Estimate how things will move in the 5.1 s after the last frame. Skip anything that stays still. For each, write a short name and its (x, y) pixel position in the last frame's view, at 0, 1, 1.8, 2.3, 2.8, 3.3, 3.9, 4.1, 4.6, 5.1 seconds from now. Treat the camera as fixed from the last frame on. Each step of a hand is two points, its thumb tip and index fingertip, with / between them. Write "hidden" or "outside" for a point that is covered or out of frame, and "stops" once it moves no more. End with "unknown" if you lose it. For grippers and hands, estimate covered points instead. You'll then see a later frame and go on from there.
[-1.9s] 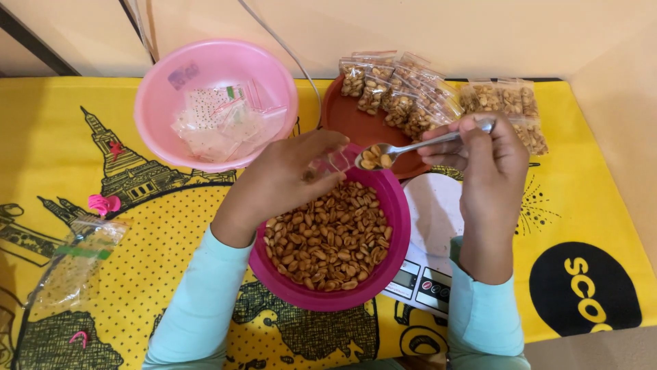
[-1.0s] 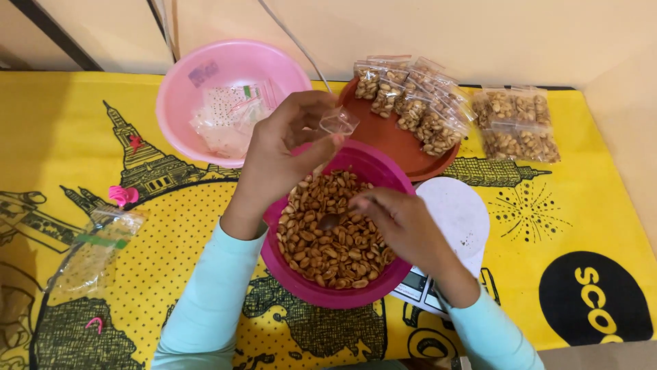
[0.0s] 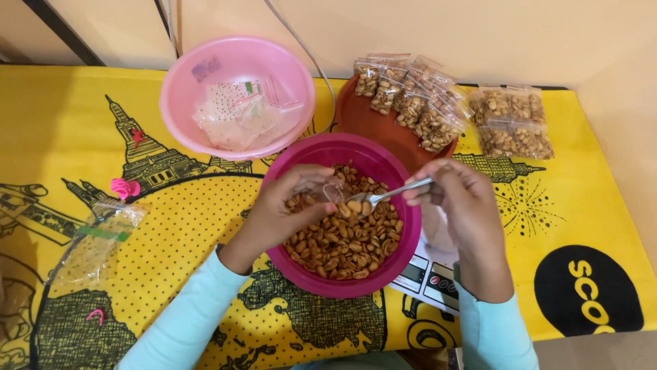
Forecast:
metal spoon: (388, 194) (380, 195) (353, 246) (385, 219) (362, 200) (345, 218) (362, 222) (382, 206) (358, 189) (352, 200)
small clear zip bag: (320, 193) (301, 185) (305, 189) (305, 190) (303, 194) (297, 179) (300, 183) (301, 183) (304, 195) (309, 204)
left hand: (335, 211)/(333, 171) (316, 192)/(305, 162) (317, 201)/(307, 168) (317, 203)/(309, 169) (323, 203)/(316, 172) (307, 189)/(297, 159) (311, 192)/(299, 161) (314, 194)/(301, 161) (325, 204)/(314, 171) (328, 217)/(328, 182)
right hand: (436, 169)/(420, 175) (422, 200)/(401, 194) (380, 240)/(368, 237) (438, 213)/(413, 214) (396, 205)/(379, 204) (369, 217)/(355, 215) (396, 205)/(378, 210) (427, 191)/(405, 193) (385, 186)/(367, 185) (386, 201)/(368, 201)

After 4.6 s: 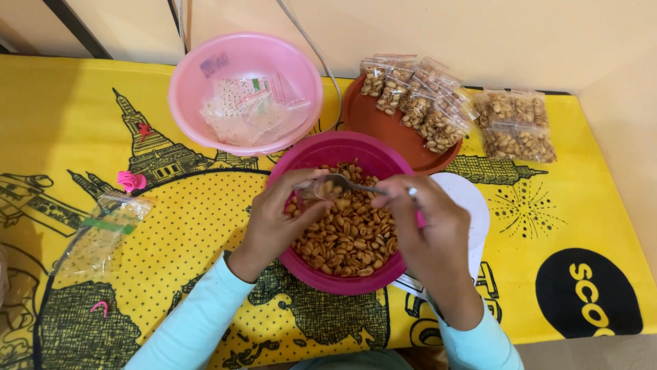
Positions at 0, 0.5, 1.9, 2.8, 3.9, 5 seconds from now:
metal spoon: (368, 188) (362, 199) (387, 191) (347, 196) (342, 216) (356, 186)
small clear zip bag: (311, 193) (316, 202) (299, 198) (301, 202) (297, 198) (303, 199)
left hand: (332, 202)/(322, 169) (335, 215)/(336, 180) (325, 203)/(314, 180) (327, 205)/(318, 187) (322, 201)/(313, 192) (328, 204)/(314, 194)
right hand: (395, 186)/(377, 185) (396, 201)/(377, 200) (433, 172)/(414, 175) (381, 199)/(363, 192) (359, 200)/(344, 212) (391, 176)/(369, 180)

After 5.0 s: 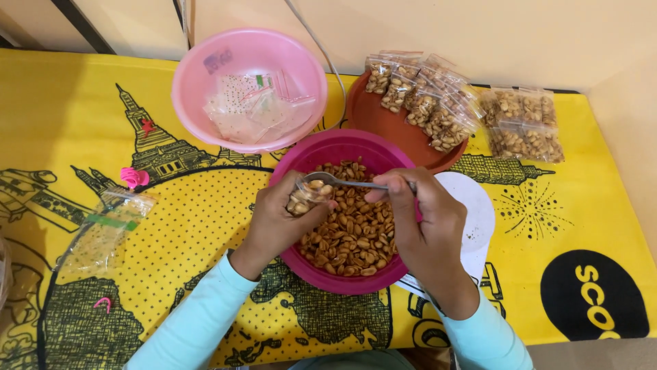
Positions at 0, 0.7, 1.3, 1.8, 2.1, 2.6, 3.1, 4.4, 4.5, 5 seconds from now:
metal spoon: (359, 184) (372, 172) (357, 196) (360, 197) (361, 198) (371, 193) (372, 186) (401, 196) (395, 194) (385, 207)
small clear zip bag: (306, 196) (304, 199) (302, 203) (306, 199) (307, 200) (311, 196) (308, 197) (308, 193) (308, 193) (322, 207)
left hand: (332, 202)/(318, 191) (328, 204)/(319, 191) (331, 205)/(322, 189) (334, 202)/(324, 188) (332, 206)/(326, 192) (323, 196)/(330, 192) (322, 197)/(330, 191) (321, 193)/(325, 190) (322, 194)/(326, 190) (330, 203)/(339, 202)
right hand: (395, 174)/(373, 178) (429, 154)/(401, 162) (397, 198)/(377, 198) (397, 209)/(379, 204) (391, 217)/(377, 206) (417, 189)/(391, 191) (418, 162)/(393, 176) (422, 186)/(419, 190) (420, 187)/(421, 189) (350, 206)/(350, 197)

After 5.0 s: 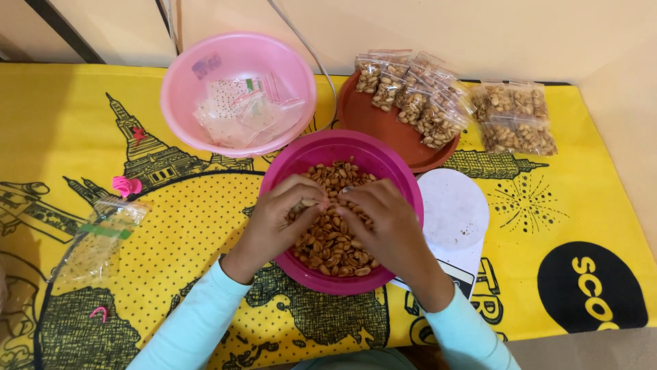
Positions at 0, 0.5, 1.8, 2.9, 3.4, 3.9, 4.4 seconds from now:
left hand: (322, 203)/(330, 202) (321, 209)/(327, 204) (320, 206)/(324, 205) (326, 212)/(331, 212) (324, 210)/(332, 212) (320, 206)/(324, 207) (321, 209)/(305, 199)
right hand: (342, 206)/(341, 197) (336, 205)/(335, 210) (335, 209)/(331, 207) (334, 210)/(335, 211) (337, 207)/(333, 208) (325, 209)/(341, 213) (323, 220)/(350, 221)

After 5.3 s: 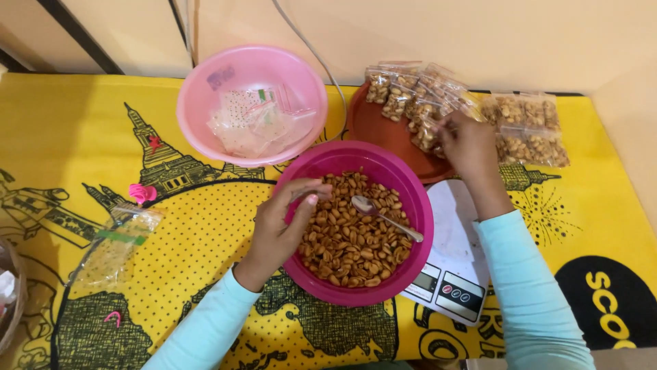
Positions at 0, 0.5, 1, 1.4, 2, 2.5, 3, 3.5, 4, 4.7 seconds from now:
small clear zip bag: hidden hidden (265, 111) (288, 118) (334, 214) (339, 212) (341, 208) (334, 202) (338, 203) (341, 208)
left hand: (310, 196)/(321, 179) (316, 202)/(315, 219) (315, 200)/(321, 190) (303, 192)/(303, 182) (325, 210)/(320, 186) (337, 219)/(334, 216) (335, 221)/(333, 224) (328, 222)/(327, 226) (321, 203)/(293, 159) (325, 208)/(306, 178)
right hand: (440, 132)/(444, 128) (330, 95)/(327, 94) (278, 121)/(267, 97) (308, 130)/(275, 68) (346, 210)/(333, 195) (347, 214)/(364, 203) (345, 231)/(364, 221) (351, 215)/(357, 218) (366, 207)/(364, 198) (373, 206)/(364, 201)

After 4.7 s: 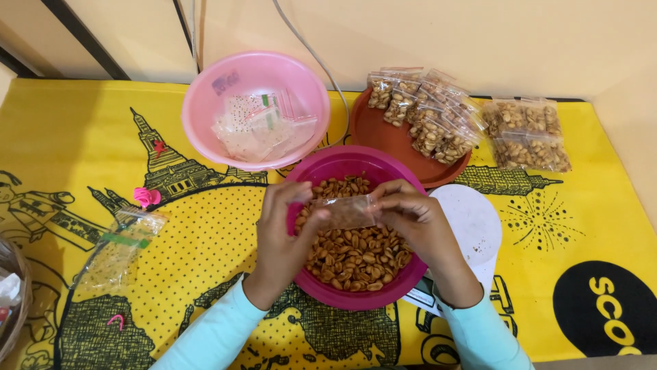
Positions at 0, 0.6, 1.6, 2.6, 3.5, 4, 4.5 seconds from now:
metal spoon: hidden hidden (372, 191) (346, 215) (397, 193) (340, 225) (366, 209)
small clear zip bag: (347, 213) (339, 219) (314, 209) (313, 208) (317, 209) (323, 217) (313, 213)
left hand: (331, 212)/(313, 182) (353, 229)/(346, 198) (335, 214)/(322, 183) (334, 214)/(321, 182) (336, 217)/(324, 184) (341, 223)/(332, 188) (336, 216)/(321, 183)
right hand: (378, 210)/(369, 206) (356, 219)/(343, 211) (388, 203)/(382, 194) (359, 214)/(350, 215) (435, 175)/(420, 183) (364, 230)/(355, 223) (389, 194)/(381, 201)

